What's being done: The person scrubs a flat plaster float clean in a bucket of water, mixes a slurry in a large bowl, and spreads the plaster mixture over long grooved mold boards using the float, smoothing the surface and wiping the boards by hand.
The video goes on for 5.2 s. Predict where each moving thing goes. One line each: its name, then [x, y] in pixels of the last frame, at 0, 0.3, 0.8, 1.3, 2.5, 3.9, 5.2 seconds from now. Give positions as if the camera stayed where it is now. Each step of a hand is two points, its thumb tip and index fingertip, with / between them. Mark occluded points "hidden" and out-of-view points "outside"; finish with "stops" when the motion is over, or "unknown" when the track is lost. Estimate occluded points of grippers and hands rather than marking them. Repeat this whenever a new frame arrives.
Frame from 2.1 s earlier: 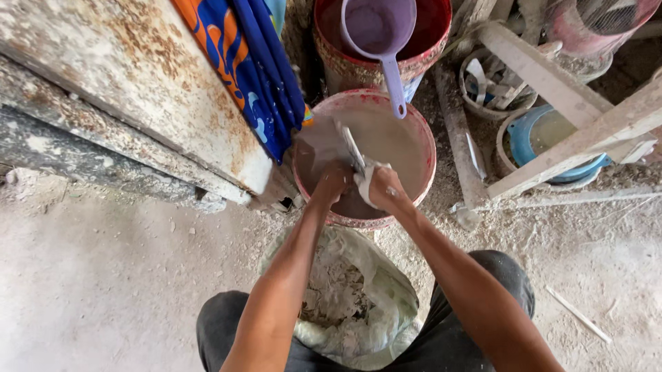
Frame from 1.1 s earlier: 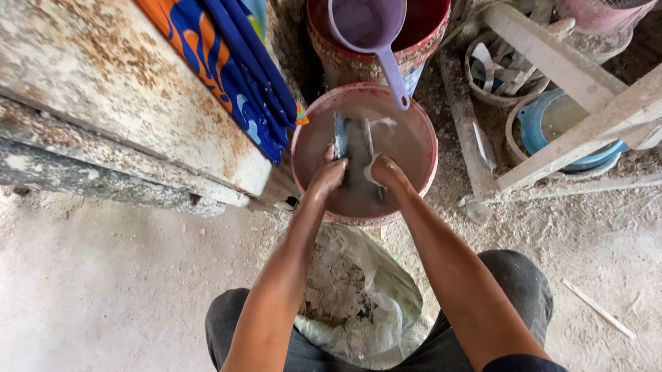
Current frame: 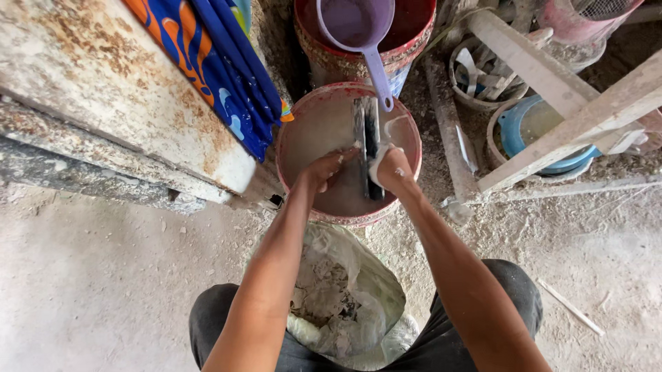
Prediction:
flat plaster float: [372, 145] [362, 150] [378, 151] [333, 147] [361, 142] [358, 141] [331, 140]
dark flat scraper blade: [359, 145] [346, 155] [339, 161] [338, 143] [329, 141] [329, 141] [338, 143]
left hand: [369, 144]/[364, 148] [366, 144]/[360, 132] [345, 148]/[331, 145] [344, 153]/[339, 135] [334, 135]/[329, 111] [332, 132]/[330, 112] [337, 146]/[351, 152]
right hand: [367, 150]/[361, 142] [355, 155]/[354, 152] [368, 156]/[375, 151] [345, 163]/[346, 152] [347, 149]/[358, 148] [356, 153]/[361, 151] [341, 167]/[342, 155]

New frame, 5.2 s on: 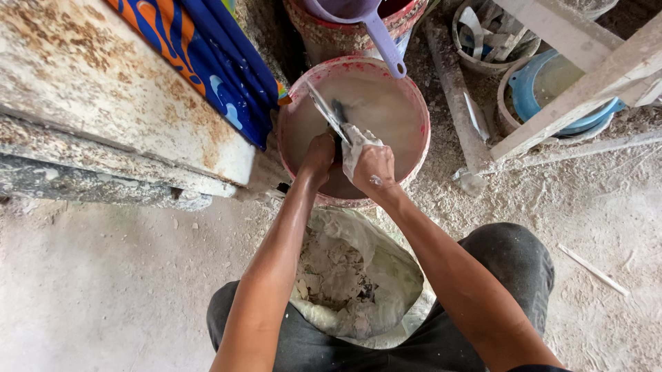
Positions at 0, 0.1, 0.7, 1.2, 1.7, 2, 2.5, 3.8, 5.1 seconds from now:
flat plaster float: [331, 119] [330, 128] [341, 124] [352, 119] [332, 125] [344, 96] [341, 108] hidden [324, 101]
dark flat scraper blade: [339, 122] [338, 123] [331, 131] [333, 137] [320, 114] [328, 115] [328, 114] hidden hidden
left hand: [338, 125]/[354, 130] [337, 126]/[346, 127] [344, 130]/[333, 117] [325, 116]/[322, 112] [333, 133]/[335, 128] [335, 131]/[327, 104] [337, 135]/[340, 114] [377, 133]/[356, 127] [346, 159]/[347, 157]
right hand: [345, 147]/[344, 133] [346, 145]/[345, 138] [345, 140]/[346, 127] [345, 144]/[349, 134] [345, 152]/[343, 133] [356, 119]/[358, 106] [360, 130]/[367, 115] [355, 180]/[346, 152] [358, 169]/[358, 162]

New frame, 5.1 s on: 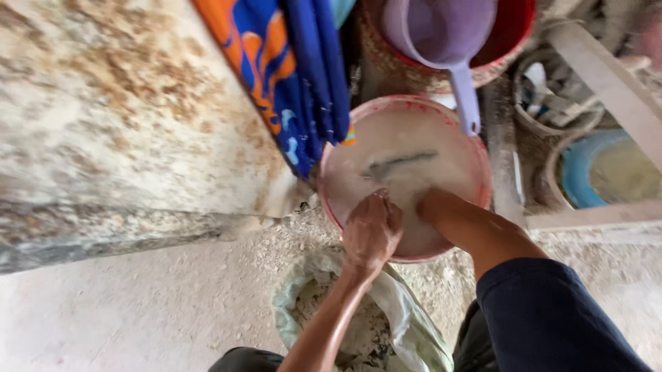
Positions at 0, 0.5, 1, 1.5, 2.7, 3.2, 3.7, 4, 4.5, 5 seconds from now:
green scrub brush: hidden hidden [407, 184] [387, 185] [411, 157] [421, 159] [396, 166] [374, 176] hidden hidden
left hand: [388, 204]/[387, 201] [386, 199]/[382, 191] [389, 178]/[392, 157] [398, 204]/[404, 191] [398, 157]/[420, 158] [402, 163]/[418, 168] [386, 148]/[405, 153] [376, 152]/[397, 157] [405, 168]/[383, 171] [424, 209]/[390, 178]
right hand: [383, 200]/[383, 191] [373, 191]/[370, 188] [412, 181]/[406, 182] [379, 195]/[405, 176] [398, 170]/[410, 159] [410, 157]/[429, 164] [380, 181]/[408, 182] [366, 176]/[385, 180] [368, 176]/[383, 173] [355, 192]/[360, 187]

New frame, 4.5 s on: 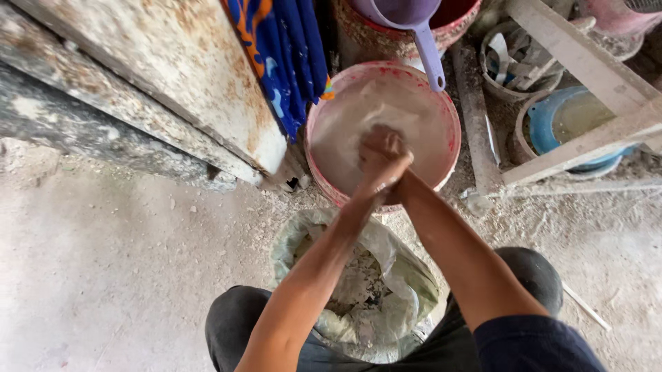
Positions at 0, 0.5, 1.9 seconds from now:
left hand: [390, 128]/[370, 137] [411, 167]/[377, 143] [402, 126]/[382, 121]
right hand: [356, 145]/[370, 143] [345, 163]/[350, 159] [396, 127]/[389, 125]

